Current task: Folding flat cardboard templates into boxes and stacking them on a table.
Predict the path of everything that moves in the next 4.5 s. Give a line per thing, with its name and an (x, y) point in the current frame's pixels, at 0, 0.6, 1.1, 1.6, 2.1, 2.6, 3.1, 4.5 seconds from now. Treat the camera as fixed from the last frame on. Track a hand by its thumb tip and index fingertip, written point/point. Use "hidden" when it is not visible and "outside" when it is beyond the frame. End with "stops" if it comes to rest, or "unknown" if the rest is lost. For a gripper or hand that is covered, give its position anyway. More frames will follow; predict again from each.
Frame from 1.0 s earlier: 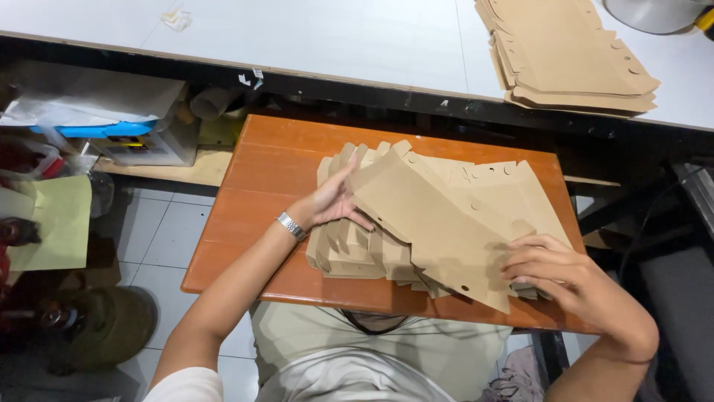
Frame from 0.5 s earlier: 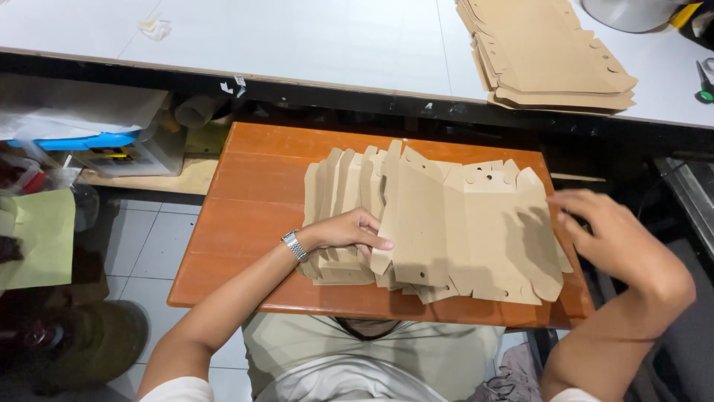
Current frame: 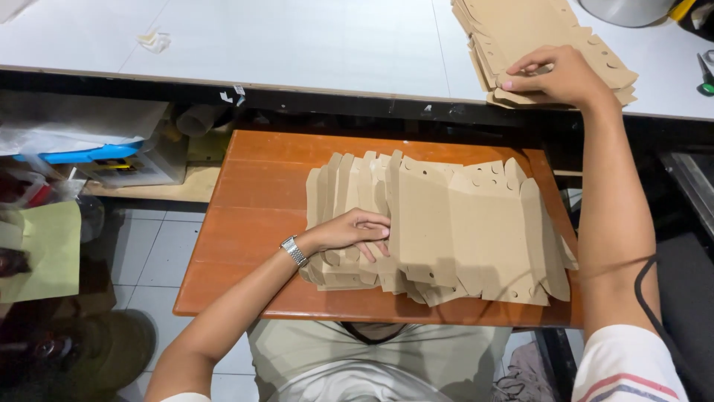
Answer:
brown cardboard box template: (538, 37) (542, 9) (575, 55) (462, 248) (470, 231) (477, 227) (486, 222) (488, 219)
left hand: (389, 235)/(399, 241) (388, 231)/(395, 240) (386, 217)/(394, 210) (395, 226)/(398, 210) (384, 224)/(389, 212) (395, 220)/(397, 209) (385, 222)/(389, 205) (386, 225)/(389, 208)
right hand: (503, 87)/(508, 78) outside/(605, 16) (652, 94)/(641, 110) (478, 242)/(478, 234) (445, 201)/(444, 172) (397, 206)/(387, 203) (440, 191)/(426, 188) (405, 199)/(400, 196)

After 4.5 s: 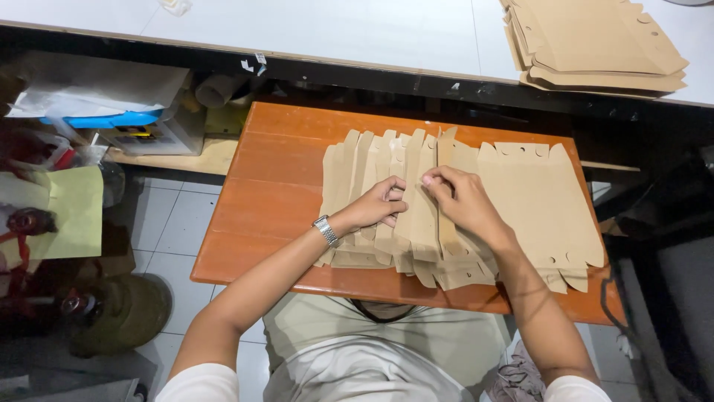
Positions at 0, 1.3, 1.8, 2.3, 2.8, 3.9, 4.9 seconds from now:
left hand: (404, 208)/(408, 191) (384, 185)/(383, 179) (393, 194)/(405, 167) (381, 188)/(387, 164) (372, 185)/(378, 187) (353, 171)/(358, 167) (332, 162)/(333, 165)
right hand: (427, 183)/(422, 180) (428, 202)/(434, 197) (424, 209)/(412, 162) (424, 210)/(400, 184) (424, 210)/(403, 189) stops

